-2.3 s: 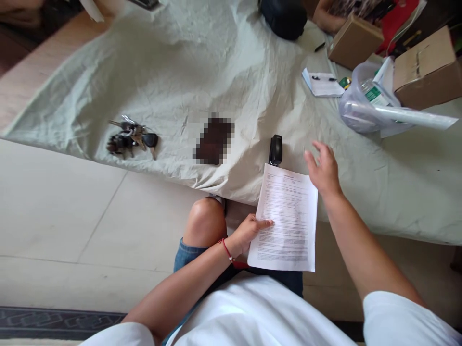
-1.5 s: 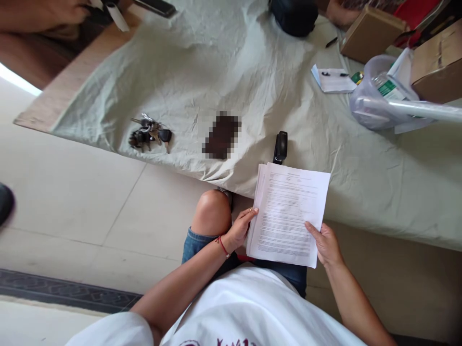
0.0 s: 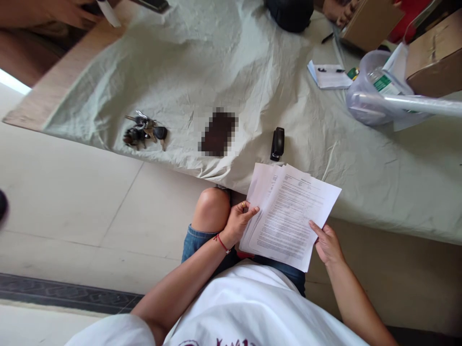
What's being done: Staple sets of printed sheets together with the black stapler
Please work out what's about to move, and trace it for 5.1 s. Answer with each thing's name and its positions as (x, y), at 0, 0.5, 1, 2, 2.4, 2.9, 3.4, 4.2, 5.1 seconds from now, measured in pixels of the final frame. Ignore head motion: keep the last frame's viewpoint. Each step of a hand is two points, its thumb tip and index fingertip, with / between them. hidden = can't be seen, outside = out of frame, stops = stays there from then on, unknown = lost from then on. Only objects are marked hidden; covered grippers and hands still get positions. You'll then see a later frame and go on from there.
left hand: (260, 209)/(251, 213) (256, 203)/(254, 207) (257, 205)/(255, 203) (255, 203)/(252, 206) (260, 206)/(251, 213) (257, 205)/(252, 213) (259, 206)/(252, 213) (258, 206)/(260, 206) (258, 207)/(255, 201)
right hand: (309, 221)/(307, 215) (314, 220)/(314, 217) (316, 222)/(314, 218) (312, 222)/(312, 221) (313, 223)/(314, 224) (312, 223)/(312, 218) (319, 223)/(320, 218) (320, 225)/(319, 220) (317, 225)/(316, 222)

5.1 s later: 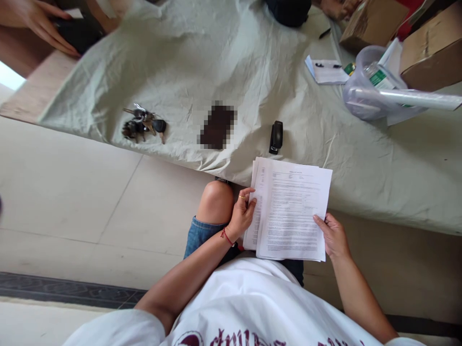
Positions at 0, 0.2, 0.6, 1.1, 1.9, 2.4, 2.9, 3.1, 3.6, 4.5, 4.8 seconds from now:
left hand: (257, 199)/(254, 193) (256, 199)/(258, 200) (259, 199)/(260, 201) (261, 200)/(255, 204) (263, 201)/(256, 203) (263, 201)/(259, 204) (264, 202)/(253, 188) (268, 207)/(263, 198) (264, 202)/(261, 206) (261, 198)/(259, 204) (261, 197)/(261, 200)
right hand: (314, 216)/(314, 213) (321, 216)/(321, 212) (314, 217)/(313, 213) (320, 216)/(321, 219) (318, 216)/(322, 226) (311, 217)/(310, 215) (319, 216)/(320, 213) (317, 217)/(319, 212) (316, 217)/(315, 212) stops

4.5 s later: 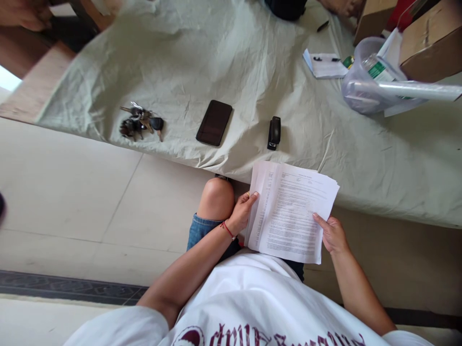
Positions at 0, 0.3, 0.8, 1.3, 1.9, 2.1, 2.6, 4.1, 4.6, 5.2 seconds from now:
left hand: (260, 194)/(258, 200) (259, 193)/(260, 196) (264, 198)/(264, 201) (263, 196)/(262, 200) (265, 198)/(265, 202) (267, 201)/(266, 203) (265, 198)/(267, 202) (272, 206)/(272, 204) (276, 205)/(277, 201) (291, 192)/(292, 190)
right hand: (313, 214)/(311, 209) (313, 212)/(312, 208) (313, 212)/(313, 208) (314, 214)/(314, 213) (314, 214)/(313, 209) (315, 213)/(314, 209) (317, 213)/(317, 213) (314, 208)/(312, 205) (303, 211)/(300, 203) (323, 172)/(320, 160)

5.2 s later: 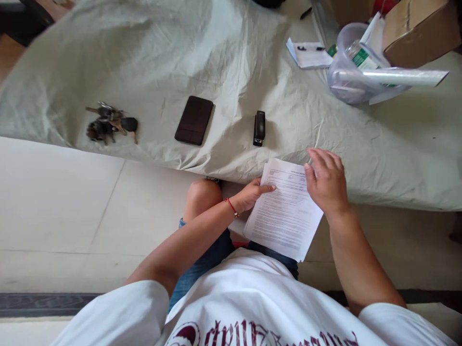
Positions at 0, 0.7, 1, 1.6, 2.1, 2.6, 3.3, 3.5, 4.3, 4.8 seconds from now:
stack of printed sheets: (285, 209) (279, 217) (278, 219) (278, 218) (279, 219) (280, 220) (280, 220) (279, 219) (280, 220) (280, 214)
left hand: (279, 189)/(280, 186) (274, 192)/(277, 190) (276, 191)/(278, 189) (274, 192)/(273, 190) (273, 190)/(272, 188) (271, 190)/(270, 187) stops
right hand: (310, 166)/(306, 154) (282, 177)/(274, 167) (278, 178)/(270, 172) (272, 177)/(262, 169) (269, 177)/(262, 171) (266, 175)/(258, 172) (272, 175)/(267, 177) (272, 172)/(267, 170) (268, 171)/(263, 174) (265, 169)/(261, 173)

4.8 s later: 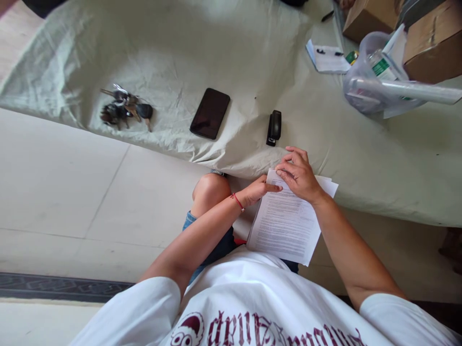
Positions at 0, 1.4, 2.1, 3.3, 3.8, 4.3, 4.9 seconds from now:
stack of printed sheets: (289, 215) (290, 217) (288, 217) (293, 203) (290, 192) (285, 188) (285, 191)
left hand: (283, 189)/(281, 185) (282, 186)/(280, 190) (272, 202)/(265, 208) (274, 181)/(268, 189) (273, 172)/(268, 181) (268, 188)/(266, 200) (266, 189)/(264, 202)
right hand: (278, 170)/(273, 173) (294, 165)/(287, 166) (294, 168)/(289, 169) (281, 147)/(277, 150) (279, 140)/(277, 144) (281, 139)/(277, 143) (282, 142)/(270, 132)

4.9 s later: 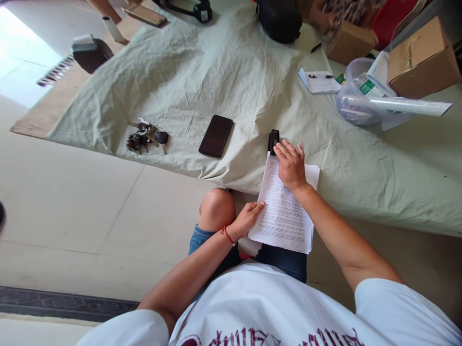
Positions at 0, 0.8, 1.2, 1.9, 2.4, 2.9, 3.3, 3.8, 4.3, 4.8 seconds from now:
stack of printed sheets: (287, 204) (286, 203) (287, 203) (286, 205) (275, 223) (278, 224) (275, 229) stops
left hand: (268, 202)/(267, 214) (268, 202)/(267, 215) (268, 202)/(266, 215) (268, 206)/(267, 217) (254, 229)/(251, 238) (257, 232)/(254, 233) (250, 247)/(251, 238) (253, 242)/(250, 239) (249, 238)/(248, 234) (251, 241)/(246, 234)
right hand: (281, 158)/(270, 149) (280, 163)/(269, 150) (280, 163)/(270, 150) (315, 205)/(322, 198) (296, 239)/(289, 233) (300, 243)/(294, 235) (294, 247)/(291, 235) (297, 243)/(294, 235) (296, 242)/(292, 232) (296, 241)/(292, 232)

